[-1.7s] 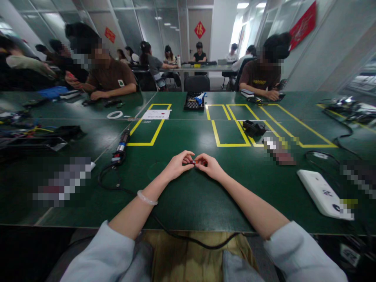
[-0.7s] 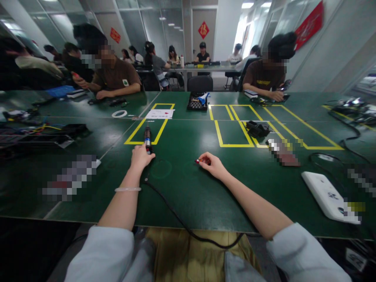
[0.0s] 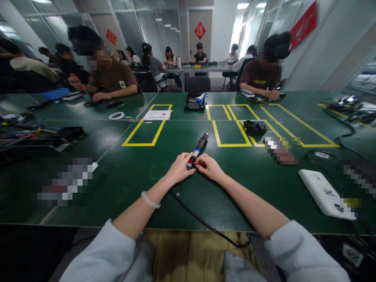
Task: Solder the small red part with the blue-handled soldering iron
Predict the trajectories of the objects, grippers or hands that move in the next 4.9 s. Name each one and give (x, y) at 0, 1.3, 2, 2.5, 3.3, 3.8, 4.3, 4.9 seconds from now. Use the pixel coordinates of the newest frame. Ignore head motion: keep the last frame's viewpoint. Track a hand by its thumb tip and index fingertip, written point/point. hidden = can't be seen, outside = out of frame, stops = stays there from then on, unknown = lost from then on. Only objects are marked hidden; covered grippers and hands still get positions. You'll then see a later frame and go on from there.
blue-handled corded soldering iron: (197, 151) (157, 142) (117, 145) stops
small red part: (194, 165) hidden (120, 155) (180, 153) (196, 163) stops
left hand: (194, 169)/(196, 153) (158, 153)/(153, 144) (124, 155)/(116, 152) (180, 156)/(182, 154) (198, 163)/(196, 166) (197, 162)/(196, 163) (193, 160)/(193, 154) (130, 156)/(119, 153)

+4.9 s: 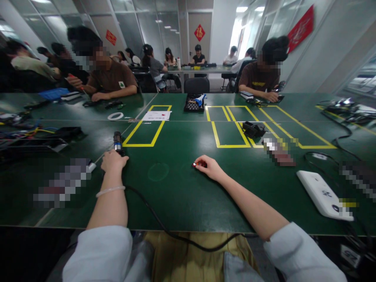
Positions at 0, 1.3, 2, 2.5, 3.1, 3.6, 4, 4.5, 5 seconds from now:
blue-handled corded soldering iron: (118, 146) (198, 151) (177, 145) (125, 144) stops
small red part: (194, 164) (194, 164) hidden hidden (146, 145) (196, 161) stops
left hand: (129, 157)/(118, 153) (197, 168)/(196, 154) (177, 156)/(172, 146) (132, 151)/(121, 150) (148, 147)/(145, 146) (198, 163)/(200, 157) (198, 162)/(196, 165) (197, 164)/(195, 162) (194, 164)/(193, 160)

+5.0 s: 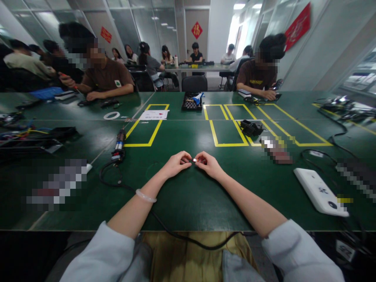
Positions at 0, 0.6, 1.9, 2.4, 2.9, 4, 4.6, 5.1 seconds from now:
blue-handled corded soldering iron: (119, 146) (120, 145) (194, 151) (195, 151) (174, 146) (112, 149) stops
small red part: (194, 161) (193, 161) (191, 164) hidden hidden (134, 146) (193, 161) (193, 162)
left hand: (192, 164)/(191, 160) (130, 156)/(118, 151) (190, 170)/(192, 153) (193, 165)/(193, 152) (172, 159)/(168, 147) (135, 148)/(133, 148) (194, 161)/(195, 158) (194, 164)/(192, 162)

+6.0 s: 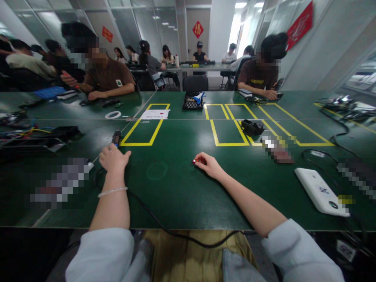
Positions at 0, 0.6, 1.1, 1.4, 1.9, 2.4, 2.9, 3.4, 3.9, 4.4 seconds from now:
blue-handled corded soldering iron: (116, 145) (126, 144) (176, 144) (194, 149) (197, 149) (182, 144) (131, 144) (122, 146) stops
small red part: (194, 161) (194, 162) (194, 161) (194, 161) hidden hidden hidden (124, 155) (179, 152) (195, 160)
left hand: (131, 150)/(116, 145) (140, 154)/(127, 150) (179, 159)/(175, 146) (192, 166)/(192, 151) (195, 164)/(194, 152) (182, 156)/(180, 145) (136, 151)/(128, 146) (129, 156)/(121, 154) (179, 156)/(181, 153) (194, 158)/(196, 158)

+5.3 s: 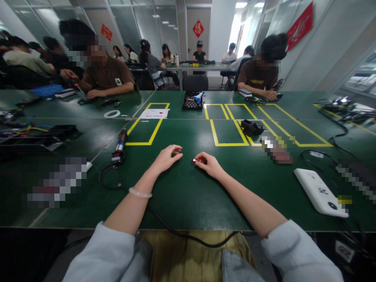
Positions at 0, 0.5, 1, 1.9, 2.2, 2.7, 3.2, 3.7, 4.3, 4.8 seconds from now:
blue-handled corded soldering iron: (120, 146) (121, 146) (129, 145) (195, 149) (195, 149) (196, 150) (175, 144) (127, 145) (118, 146) (117, 146)
small red part: (194, 161) (193, 161) (193, 162) (194, 161) (192, 162) hidden hidden hidden (121, 156) (131, 144)
left hand: (181, 155)/(181, 149) (130, 157)/(119, 154) (139, 156)/(129, 151) (191, 167)/(194, 150) (191, 167)/(194, 151) (195, 163)/(193, 149) (174, 157)/(170, 145) (133, 153)/(123, 150) (127, 156)/(120, 155) (133, 147)/(131, 146)

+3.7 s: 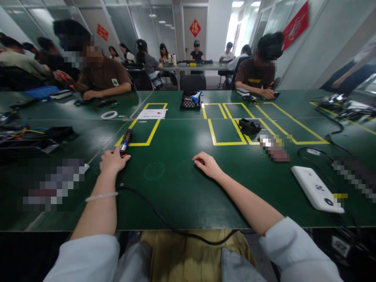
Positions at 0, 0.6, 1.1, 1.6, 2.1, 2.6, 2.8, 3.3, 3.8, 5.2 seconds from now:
blue-handled corded soldering iron: (124, 146) (115, 147) (113, 147) (113, 147) (113, 147) (113, 147) (113, 147) (113, 147) (114, 146) (193, 149)
small red part: hidden (118, 157) (128, 145) (193, 155) (193, 159) (193, 158) (194, 159) (191, 159) (191, 161) (191, 163)
left hand: (131, 154)/(121, 151) (125, 157)/(117, 156) (131, 148)/(128, 147) (194, 159)/(195, 157) (191, 161)/(193, 159) (193, 160)/(194, 159) (192, 157)/(194, 158) (176, 152)/(175, 148) (126, 156)/(113, 152) (192, 166)/(192, 151)

